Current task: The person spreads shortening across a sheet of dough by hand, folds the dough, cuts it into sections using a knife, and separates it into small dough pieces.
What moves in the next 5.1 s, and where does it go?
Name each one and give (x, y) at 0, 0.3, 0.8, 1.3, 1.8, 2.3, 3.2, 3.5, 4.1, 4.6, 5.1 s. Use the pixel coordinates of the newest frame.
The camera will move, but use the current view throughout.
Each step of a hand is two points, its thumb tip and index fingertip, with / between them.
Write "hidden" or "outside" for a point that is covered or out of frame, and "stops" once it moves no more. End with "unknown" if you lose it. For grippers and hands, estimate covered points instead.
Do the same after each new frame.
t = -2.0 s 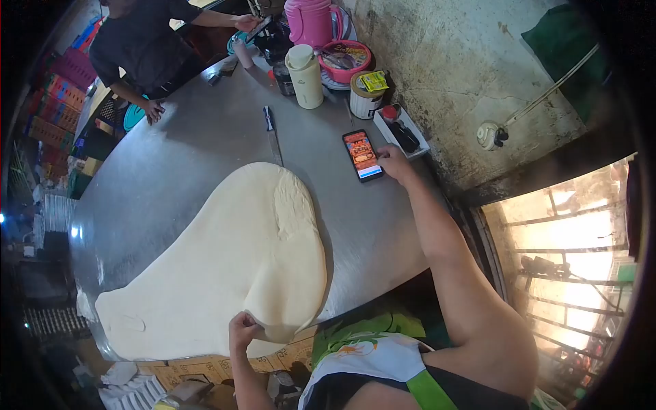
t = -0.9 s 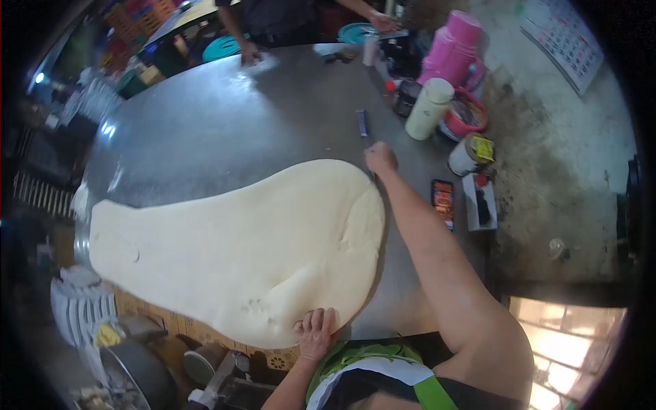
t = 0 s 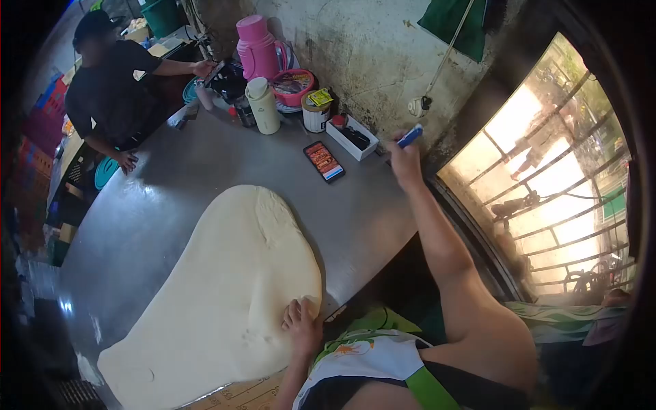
blue-handled knife: (403, 141) (401, 137) (397, 148) (394, 158) stops
right hand: (387, 141)/(389, 141) (394, 140)/(396, 131) (388, 166)/(388, 148) (373, 282)/(368, 281) (321, 143)/(327, 144) (321, 146)/(327, 146) (267, 204)/(276, 190) (242, 211)/(246, 198) (342, 187)/(345, 167) (333, 175)/(336, 153) (315, 162)/(320, 141)

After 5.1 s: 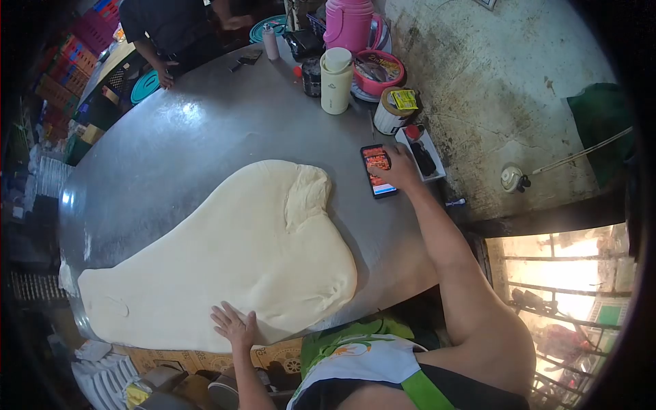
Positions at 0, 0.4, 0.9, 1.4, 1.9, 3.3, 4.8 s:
right hand: (372, 170)/(385, 147) (372, 172)/(388, 144) (352, 207)/(376, 173) (241, 301)/(240, 275) (184, 283)/(201, 271) (98, 323)/(92, 311) (115, 325)/(108, 310)

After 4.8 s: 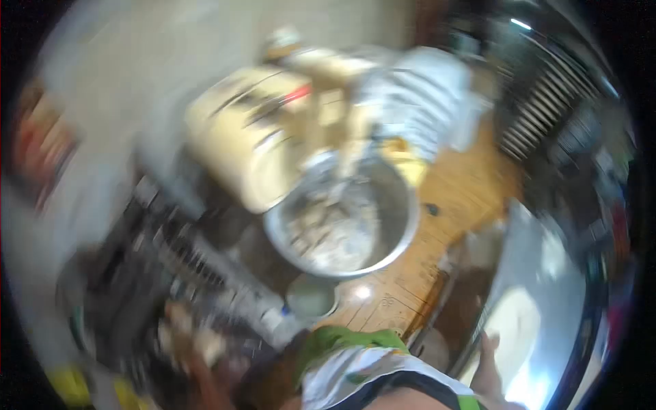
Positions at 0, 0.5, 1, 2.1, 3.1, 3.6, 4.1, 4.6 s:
left hand: (205, 307)/(201, 307) (370, 262)/(370, 249) (451, 241)/(448, 234) (471, 193)/(468, 192) (531, 225)/(528, 219) (511, 204)/(505, 206) (454, 161)/(443, 168) (380, 188)/(385, 188)
right hand: (481, 332)/(494, 334) (489, 338)/(492, 342) (546, 278)/(548, 275) (532, 256)/(536, 257) (545, 267)/(547, 270) (535, 285)/(537, 289) (554, 268)/(551, 268) (554, 259)/(557, 260)

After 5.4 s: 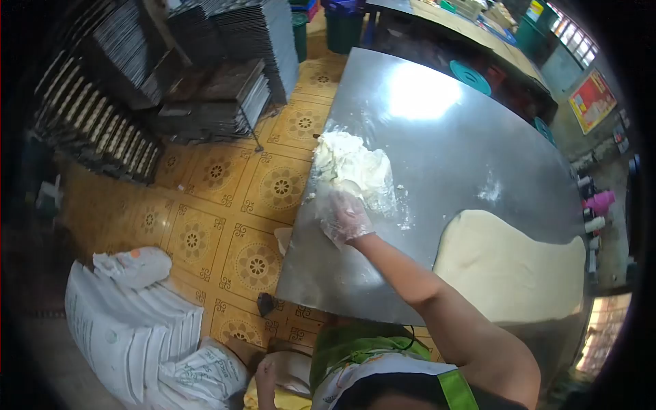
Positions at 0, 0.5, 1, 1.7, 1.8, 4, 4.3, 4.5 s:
left hand: (271, 363)/(267, 359) (267, 360)/(267, 358) (334, 354)/(330, 354) (349, 357)/(342, 356) (346, 352)/(341, 350) (538, 311)/(533, 309) (544, 291)/(541, 288) (548, 290)/(547, 287)
right hand: (330, 215)/(333, 197) (369, 239)/(366, 231) (454, 271)/(455, 267) (498, 272)/(496, 273) (522, 247)/(518, 252) (579, 252)/(579, 251) (582, 279)/(582, 276) (574, 284)/(573, 281)

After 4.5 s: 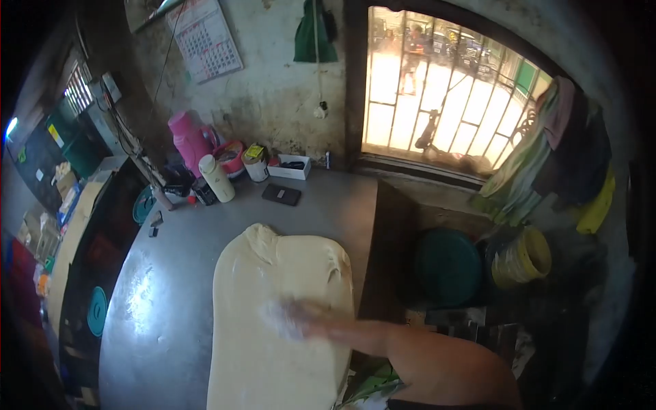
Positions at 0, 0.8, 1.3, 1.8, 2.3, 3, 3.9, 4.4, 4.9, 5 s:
large sheet of dough: (279, 333) (279, 333) (284, 352) (285, 370) stops
left hand: (278, 409)/(276, 400) (245, 383)/(227, 372) (228, 349)/(204, 326) (252, 216)/(254, 198) (263, 197)/(269, 184) (265, 197)/(269, 186) (219, 278)/(210, 253) outside outside outside
right hand: (289, 312)/(282, 315) (309, 322)/(296, 308) (307, 287)/(300, 280) (312, 291)/(299, 279) (311, 278)/(297, 270) (311, 293)/(296, 281) (313, 298)/(304, 283) (256, 275)/(255, 268) (307, 353)/(286, 342) (312, 318)/(294, 308)

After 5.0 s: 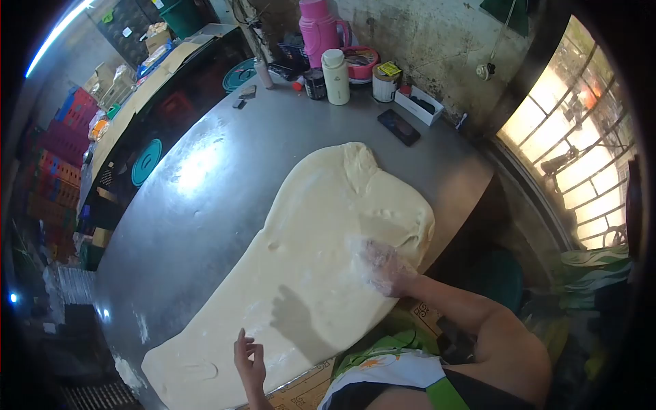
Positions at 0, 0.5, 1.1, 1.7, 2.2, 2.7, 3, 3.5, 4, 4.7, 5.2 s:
left hand: (258, 347)/(243, 330) (269, 354)/(259, 340) outside outside (251, 381)/(230, 375) (238, 364)/(226, 360) (241, 393)/(238, 391) (257, 396)/(255, 391) outside/(236, 409) outside outside
right hand: (367, 274)/(356, 253) (346, 194)/(349, 187) (312, 349)/(301, 335) (264, 359)/(250, 351) (214, 339)/(195, 316) (230, 353)/(220, 323) unknown

